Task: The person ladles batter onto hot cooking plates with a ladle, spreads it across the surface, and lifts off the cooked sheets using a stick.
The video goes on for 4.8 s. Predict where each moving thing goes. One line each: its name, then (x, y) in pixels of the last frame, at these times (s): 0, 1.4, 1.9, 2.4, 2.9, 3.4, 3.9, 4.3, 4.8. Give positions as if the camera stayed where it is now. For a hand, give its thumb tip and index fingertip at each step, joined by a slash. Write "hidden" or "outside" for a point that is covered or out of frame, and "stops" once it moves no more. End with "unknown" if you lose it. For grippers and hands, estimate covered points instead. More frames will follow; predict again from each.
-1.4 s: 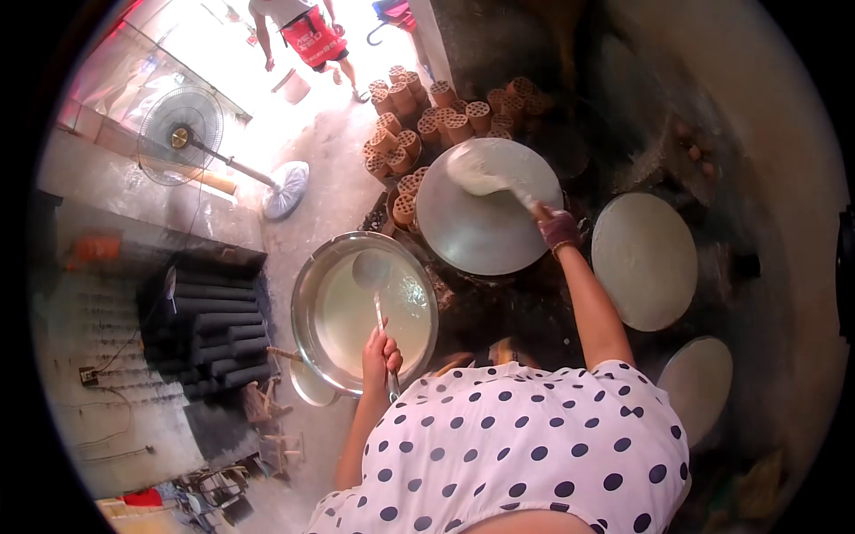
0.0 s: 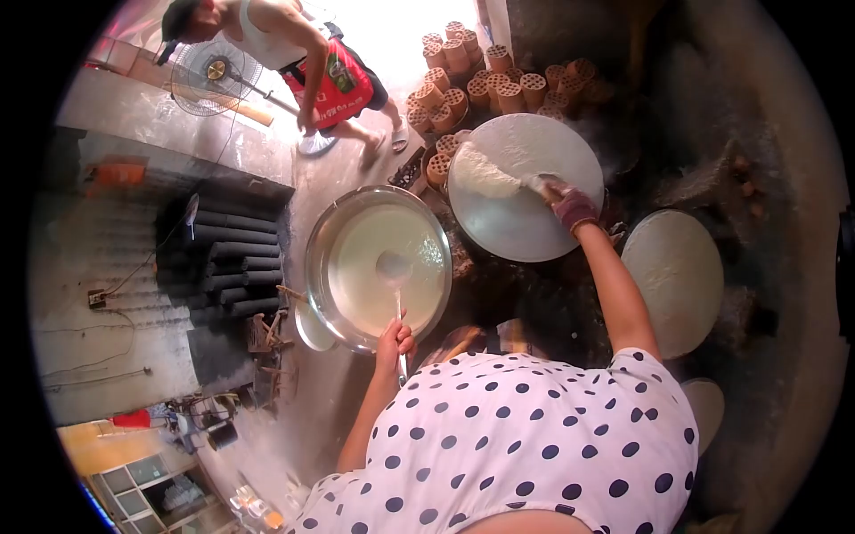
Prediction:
metal ladle: (393, 268) (350, 297) (326, 313) (343, 303) (385, 287) (401, 282) (409, 282) (457, 263) (505, 204)
long flat wooden spreading stick: (537, 188) (500, 260) (502, 276) (535, 284) (575, 269) (593, 239) (567, 240) (586, 224) (541, 254)
left hand: (396, 320)/(404, 310) (355, 347)/(362, 335) (331, 360)/(339, 350) (344, 351)/(353, 339) (383, 342)/(394, 329) (399, 340)/(410, 326) (401, 344)/(411, 329) (434, 324)/(444, 311) (502, 253)/(507, 252)
right hand: (544, 198)/(547, 181) (497, 274)/(493, 275) (499, 287)/(495, 295) (532, 299)/(528, 306) (577, 289)/(573, 296) (596, 256)/(588, 264) (563, 259)/(565, 244) (584, 243)/(588, 234) (538, 281)/(543, 270)

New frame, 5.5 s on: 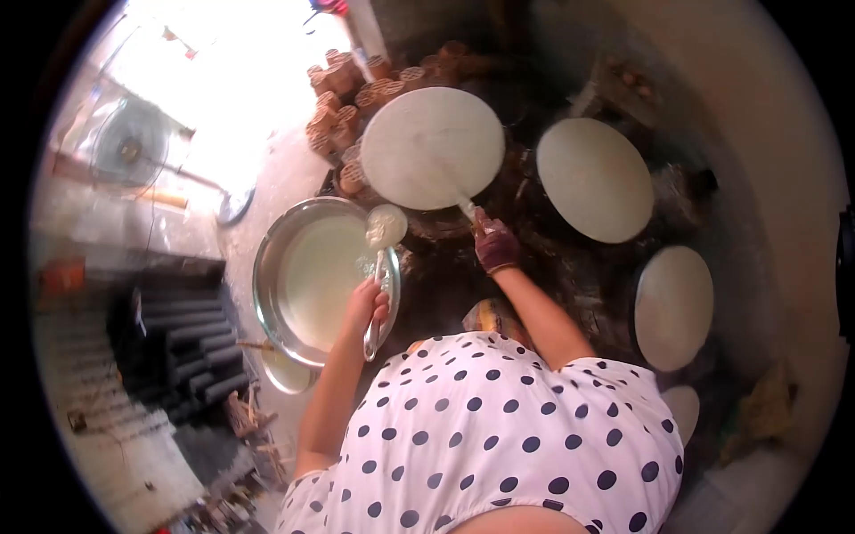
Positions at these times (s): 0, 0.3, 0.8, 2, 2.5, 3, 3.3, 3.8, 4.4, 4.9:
metal ladle: (386, 226) (453, 231) (553, 195) (596, 313) (639, 425) (658, 489) (629, 494) (621, 484) (616, 463) (628, 442)
long flat wooden spreading stick: (466, 207) (499, 287) (664, 239) (612, 406) (588, 472) outside outside outside (536, 531) (549, 474)
left hand: (379, 281)/(387, 275) (400, 312)/(418, 296) (516, 250)/(524, 241) (517, 340)/(533, 338) (597, 433)/(599, 425) (618, 506)/(622, 494) (603, 497)/(602, 492) (592, 487)/(593, 483) (583, 460)/(585, 460) (589, 442)/(591, 444)
right hand: (482, 228)/(481, 219) (504, 319)/(512, 304) (644, 240)/(637, 248) (589, 409)/(582, 418) (565, 478)/(557, 477) (546, 519)/(553, 518) outside outside (530, 521)/(529, 519) (525, 484)/(519, 485)

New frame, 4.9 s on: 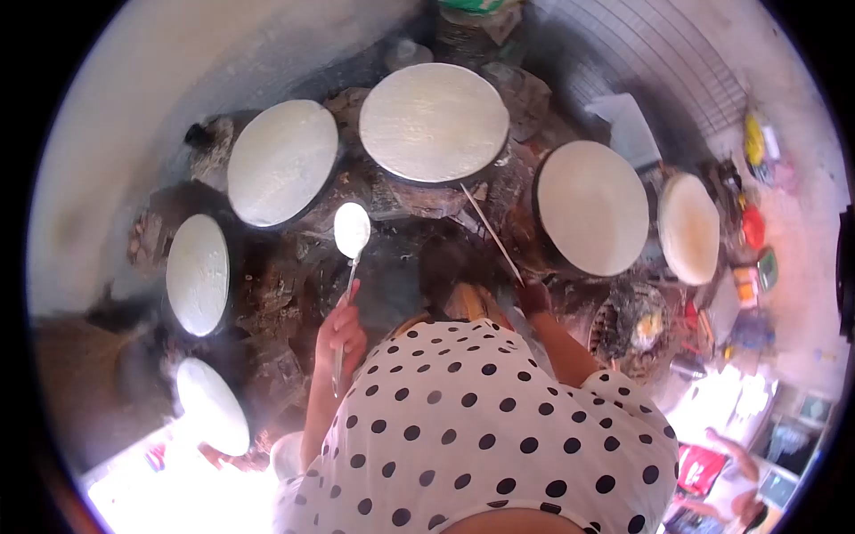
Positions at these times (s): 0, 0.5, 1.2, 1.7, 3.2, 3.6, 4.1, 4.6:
metal ladle: (351, 230) (352, 272) (381, 311) (380, 316) (267, 355) (239, 390) (191, 381) (190, 366)
long flat wooden spreading stick: (502, 251) (482, 276) hidden hidden (414, 283) (364, 273) (195, 204) (177, 232)
left hand: (337, 303)/(356, 285) (371, 343)/(375, 325) (398, 358)/(400, 349) (397, 363)/(400, 355) (324, 420)/(318, 399) (302, 439)/(294, 421) (228, 414)/(225, 403) (208, 393)/(209, 383)
right hand: (513, 283)/(521, 285) (500, 281)/(503, 280) (497, 257)/(501, 252) (514, 263)/(518, 259) (437, 308)/(454, 303) (383, 299)/(391, 300) (205, 220)/(213, 224) (184, 225)/(187, 217)

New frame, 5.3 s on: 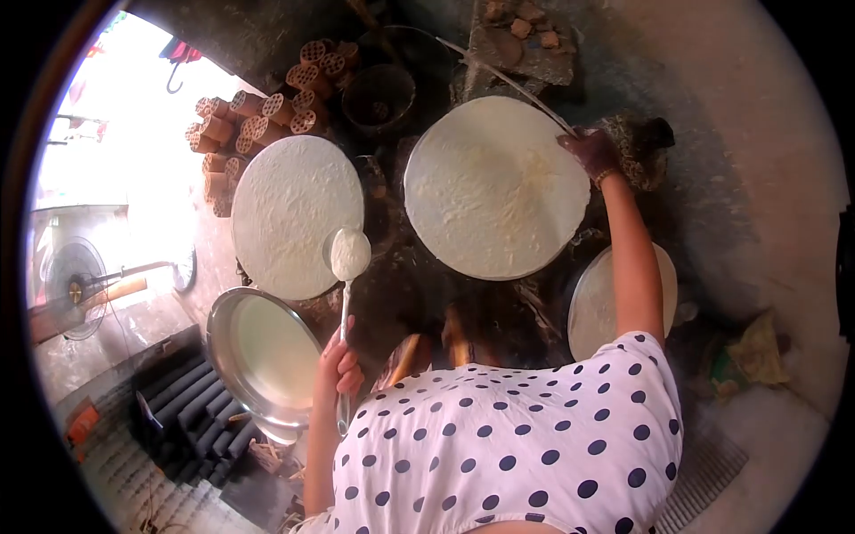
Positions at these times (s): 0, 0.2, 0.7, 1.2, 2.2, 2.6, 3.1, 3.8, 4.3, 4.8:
metal ladle: (347, 254) (339, 260) (357, 311) (543, 455) (559, 531) outside (546, 520) (548, 497) (447, 419) (371, 270)
long flat wooden spreading stick: (541, 107) (560, 97) (618, 280) outside outside outside (499, 530) (485, 508) (400, 453) (352, 392)
round cooked batter sheet: (497, 187) (504, 182) (518, 270) outside outside stops
dark greasy wiping cloth: hidden hidden hidden (479, 522) (479, 522) (479, 522) (479, 522) outside (524, 431) (559, 219)
left hand: (343, 343)/(349, 322) (336, 347)/(343, 326) (337, 388)/(347, 367) (486, 467)/(497, 461) outside outside (510, 532)/(516, 521) (497, 511)/(507, 496) (402, 447)/(414, 433) (340, 364)/(356, 337)
right hand: (561, 141)/(575, 136) (579, 136)/(595, 133) (589, 304)/(591, 310) outside outside outside (467, 531)/outside outside (534, 461)/(536, 446) (547, 233)/(580, 227)

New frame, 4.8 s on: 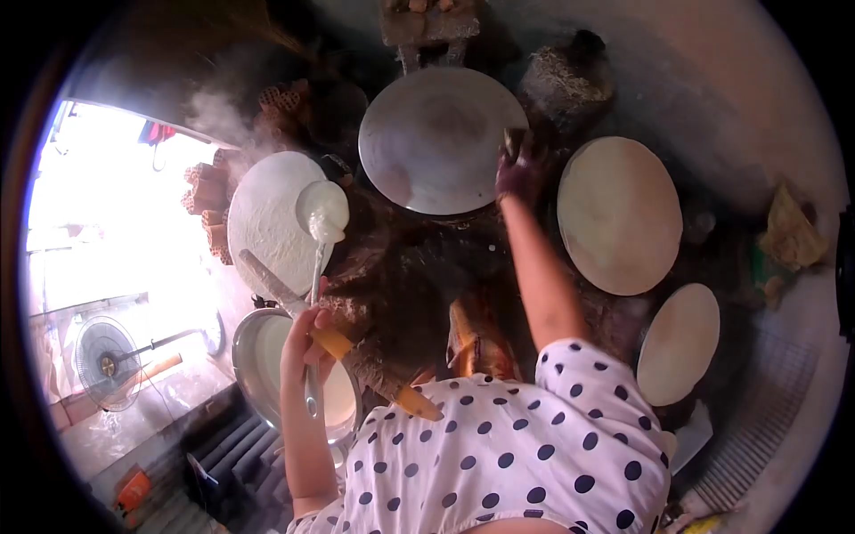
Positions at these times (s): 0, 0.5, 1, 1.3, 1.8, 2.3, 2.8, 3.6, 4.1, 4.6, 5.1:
metal ladle: (322, 211) (287, 193) (246, 209) (246, 228) (301, 215) (360, 300) (460, 413) (260, 415) (301, 375) (256, 352) (188, 459)
long flat wooden spreading stick: (331, 340) (313, 306) (288, 319) (293, 340) (330, 336) (342, 392) (375, 443) (338, 443) (347, 398) (289, 387) (238, 436)
dark greasy wiping cloth: (516, 144) (490, 86) (356, 133) (452, 219) (531, 126) (419, 308) (523, 487) hidden hidden hidden hidden
left hand: (311, 308)/(326, 282) (285, 279)/(299, 257) (250, 297)/(265, 272) (255, 314)/(270, 289) (295, 302)/(313, 279) (323, 366)/(344, 350) (380, 432)/(411, 426) (267, 442)/(272, 440) (310, 398)/(314, 399) (270, 377)/(272, 371) (229, 488)/(226, 477)
right hand: (503, 156)/(533, 139) (481, 85)/(491, 68) (358, 147)/(345, 132) (478, 238)/(458, 237) (521, 132)/(533, 122) (416, 326)/(424, 307) (517, 510)/(523, 511) (346, 459)/(347, 447) (356, 407)/(352, 394) (299, 400)/(294, 384) (283, 452)/(277, 443)

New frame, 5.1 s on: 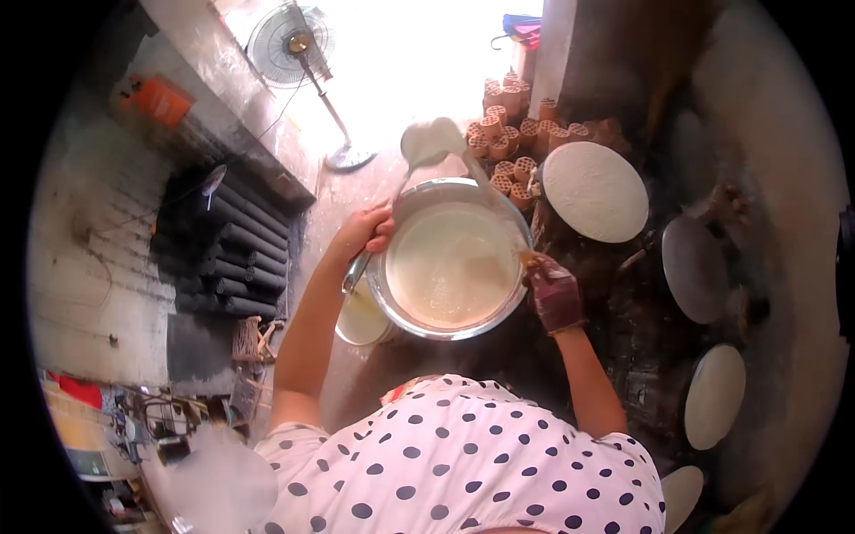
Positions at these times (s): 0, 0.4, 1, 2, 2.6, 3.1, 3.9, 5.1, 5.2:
metal ladle: (427, 143) (532, 215) (740, 270) (732, 219) (685, 208) (677, 217) (672, 225) (663, 236) (663, 239)
long flat wooden spreading stick: (505, 214) (557, 307) (696, 369) (712, 308) (706, 296) (712, 286) (720, 292) (705, 280) (703, 281)
left hand: (392, 210)/(406, 204) (492, 262)/(503, 257) (708, 280)/(708, 283) (706, 235)/(708, 226) (658, 227)/(659, 228) (654, 244)/(655, 242) (654, 261)/(655, 257) (649, 273)/(651, 268) (649, 275)/(650, 270)
right hand: (526, 271)/(524, 261) (562, 344)/(569, 325) (676, 405)/(687, 401) (703, 315)/(704, 318) (698, 305)/(700, 308) (707, 300)/(707, 300) (717, 301)/(716, 305) (706, 295)/(708, 290) (708, 296)/(708, 289)

